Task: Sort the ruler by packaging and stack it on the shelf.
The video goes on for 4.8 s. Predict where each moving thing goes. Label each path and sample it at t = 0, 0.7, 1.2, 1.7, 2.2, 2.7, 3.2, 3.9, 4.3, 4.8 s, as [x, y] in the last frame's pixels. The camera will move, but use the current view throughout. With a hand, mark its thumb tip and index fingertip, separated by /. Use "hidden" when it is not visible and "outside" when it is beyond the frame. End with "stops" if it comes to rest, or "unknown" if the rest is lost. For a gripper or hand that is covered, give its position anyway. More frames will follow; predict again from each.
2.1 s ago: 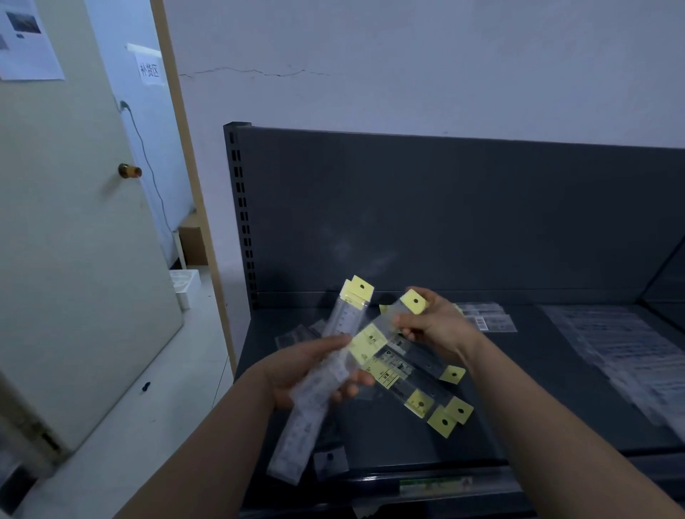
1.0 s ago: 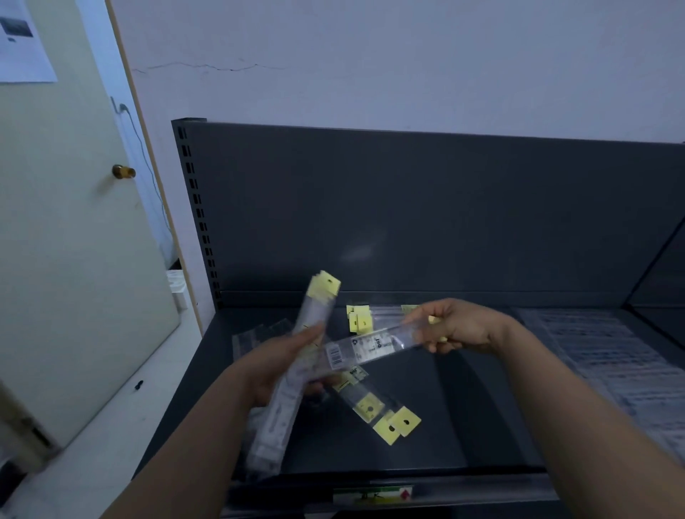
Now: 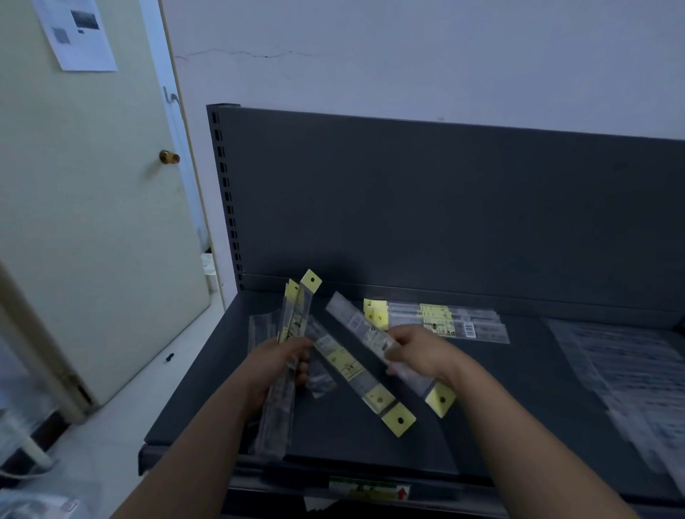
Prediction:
bunch of yellow-tab packaged rulers: [285, 364] [317, 356] [305, 361] [281, 366] [297, 341] [307, 357] [272, 351] [250, 347] [249, 353] [240, 367]
yellow-tab packaged ruler: [387, 351] [386, 318] [323, 337] hidden hidden hidden hidden hidden hidden hidden
yellow-tab packaged ruler: [360, 377] [360, 377] [360, 377] [383, 343] [374, 331] [366, 316] [271, 336] hidden hidden hidden
yellow-tab packaged ruler: [342, 360] [342, 360] [342, 360] [342, 360] [342, 360] [342, 360] [341, 359] [336, 354] [346, 298] [334, 329]
left hand: [310, 340]/[314, 350] [342, 329]/[345, 333] [334, 348]/[340, 351] [299, 349]/[305, 347] [321, 318]/[319, 321] [328, 319]/[347, 346] [288, 337]/[301, 333] [253, 284]/[283, 321] [267, 303]/[289, 336] [251, 310]/[295, 341]
right hand: [387, 356]/[380, 356] [414, 313]/[422, 306] [354, 327]/[363, 313] [384, 357]/[384, 354] [410, 336]/[414, 322] [402, 288]/[409, 276] [339, 368]/[357, 347] [374, 376]/[359, 363] [387, 311]/[401, 290] [373, 312]/[396, 289]

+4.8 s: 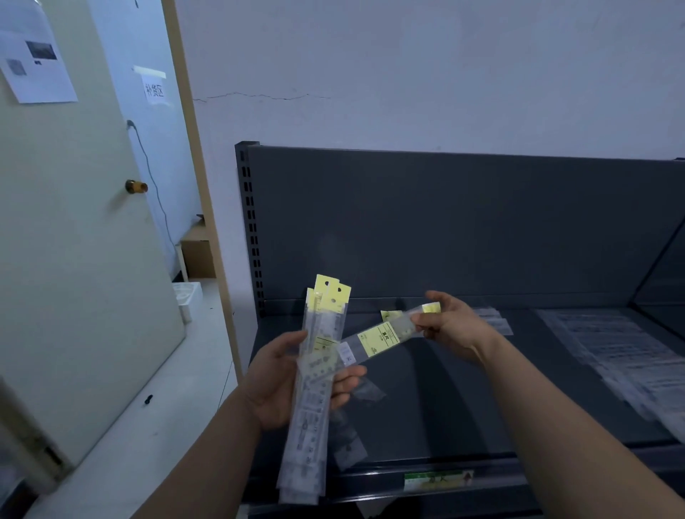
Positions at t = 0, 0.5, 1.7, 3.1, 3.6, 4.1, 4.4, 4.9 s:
bunch of yellow-tab packaged rulers: [315, 387] [333, 346] [456, 318] [389, 338] [400, 361] [402, 352] [398, 330] [403, 335]
bunch of clear-sleeved rulers: [342, 412] [342, 412] [342, 412] [299, 357] [285, 371] stops
left hand: [319, 332]/[356, 356] [349, 341]/[353, 323] [426, 333]/[400, 309] [297, 370]/[290, 342] [356, 375]/[355, 350] [357, 362]/[349, 340] [358, 338]/[348, 319] [404, 351]/[362, 319]
right hand: [411, 321]/[421, 298] [348, 344]/[362, 334] [480, 326]/[465, 305] [424, 346]/[409, 322] [436, 383]/[433, 352] [441, 361]/[438, 349] [433, 333]/[425, 320] [408, 347]/[412, 317]

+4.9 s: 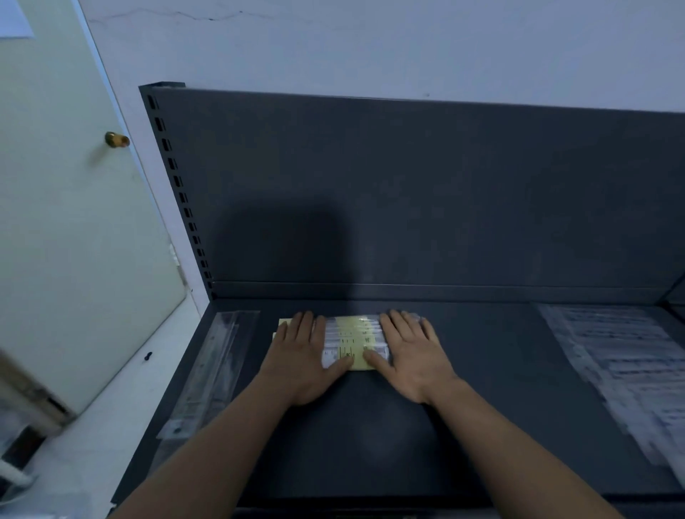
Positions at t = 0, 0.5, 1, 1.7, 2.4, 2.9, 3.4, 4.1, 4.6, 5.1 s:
bunch of yellow-tab packaged rulers: [353, 342] [353, 370] [354, 394] [360, 386] [358, 395] stops
bunch of clear-sleeved rulers: [209, 377] [209, 377] [209, 377] [209, 377] [209, 377] [206, 381] [199, 379] [154, 396] [144, 412] [233, 362]
left hand: [356, 359]/[322, 310] [339, 404]/[320, 343] [340, 430]/[305, 363] [306, 359]/[292, 338] [318, 371]/[306, 337] [246, 366]/[220, 357] [207, 400]/[176, 400] [130, 428]/[129, 396] [121, 419]/[111, 420] [182, 334]/[189, 329]
right hand: [366, 351]/[382, 311] [374, 388]/[389, 342] [375, 416]/[409, 357] [411, 352]/[423, 332] [380, 369]/[386, 334] [353, 375]/[364, 339] [248, 385]/[235, 359] [190, 386]/[187, 341] [209, 389]/[205, 383] [311, 375]/[311, 360]

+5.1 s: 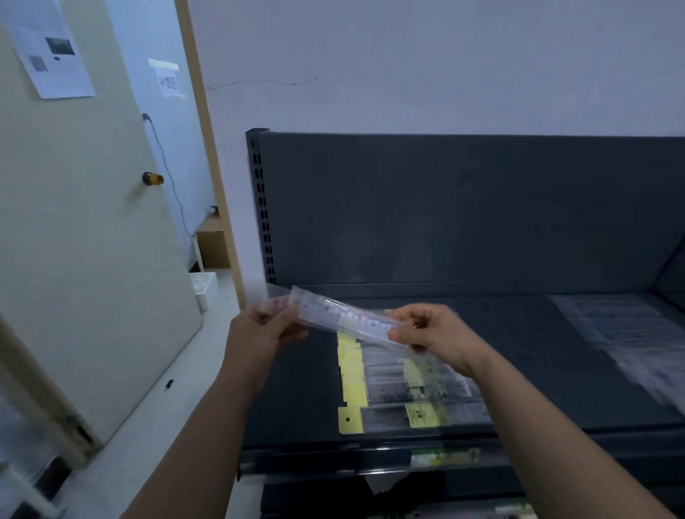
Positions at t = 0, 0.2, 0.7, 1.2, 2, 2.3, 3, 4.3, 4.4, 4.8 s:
bunch of clear-sleeved rulers: [342, 320] [404, 320] [605, 359] outside outside outside [663, 385] [670, 391] [668, 391] [674, 386]
left hand: [294, 308]/[297, 304] [357, 301]/[362, 312] [562, 322]/[553, 331] [662, 393]/[655, 380] outside outside/[655, 364] [634, 356]/[598, 345] [624, 353]/[600, 329] [621, 353]/[598, 329] [642, 360]/[615, 336]
right hand: [389, 338]/[387, 328] [458, 343]/[462, 336] [667, 391]/[666, 381] outside outside outside outside outside outside outside

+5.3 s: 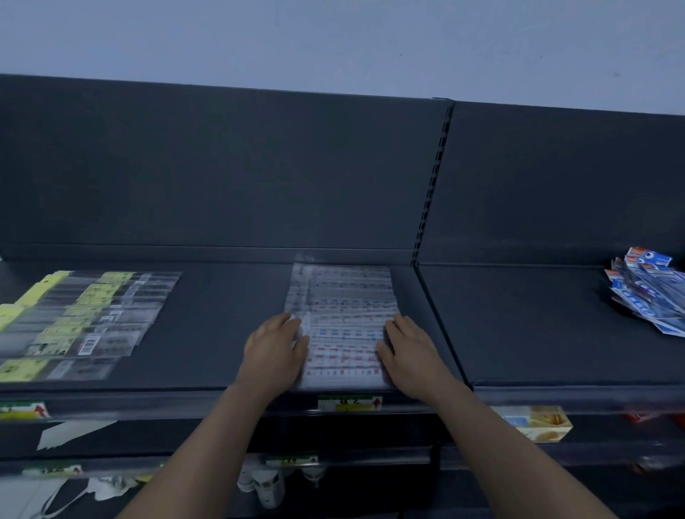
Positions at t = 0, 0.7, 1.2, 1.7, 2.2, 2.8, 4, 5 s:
bunch of blue set-square packs: [653, 291] [653, 291] [653, 291] [649, 312] [626, 290] [561, 297] [526, 294] [532, 291]
blue set-square pack: hidden hidden hidden hidden hidden hidden [631, 285] [568, 288]
left hand: [304, 333]/[298, 315] [434, 286]/[432, 273] [585, 297]/[575, 287] [644, 289]/[632, 280] [634, 273]/[641, 274] [569, 268]/[566, 270] [534, 278]/[537, 275] [556, 278]/[542, 271]
right hand: [378, 339]/[387, 317] [497, 320]/[503, 302] [680, 316]/[669, 321] outside outside/[675, 302] [639, 289]/[649, 262] [631, 265]/[631, 266] [587, 273]/[578, 268]

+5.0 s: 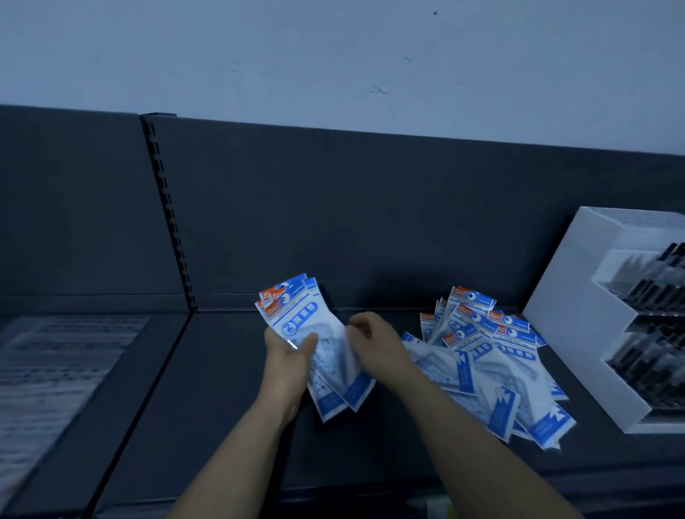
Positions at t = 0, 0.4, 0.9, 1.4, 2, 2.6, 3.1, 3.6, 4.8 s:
bunch of blue set-square packs: [316, 345] [303, 360] [327, 367] [348, 372] [379, 377] [377, 368] [315, 336] [306, 362] [351, 312]
blue set-square pack: [455, 387] [426, 363] [451, 376] [406, 366] [394, 372] hidden hidden hidden hidden
blue set-square pack: hidden hidden hidden [517, 388] [503, 386] [390, 367] hidden hidden hidden
left hand: [311, 334]/[295, 325] [293, 349]/[279, 337] [321, 355]/[296, 341] [347, 352]/[327, 340] [374, 359]/[349, 341] [367, 332]/[347, 323] [290, 327]/[222, 288] [295, 380]/[282, 349] [326, 322]/[308, 300]
right hand: [348, 327]/[349, 319] [411, 346]/[411, 332] [390, 347]/[398, 321] [403, 331]/[399, 334] [466, 372]/[500, 355] [382, 344]/[373, 329] [329, 349]/[317, 318] [338, 381]/[341, 351] [376, 324]/[388, 299]

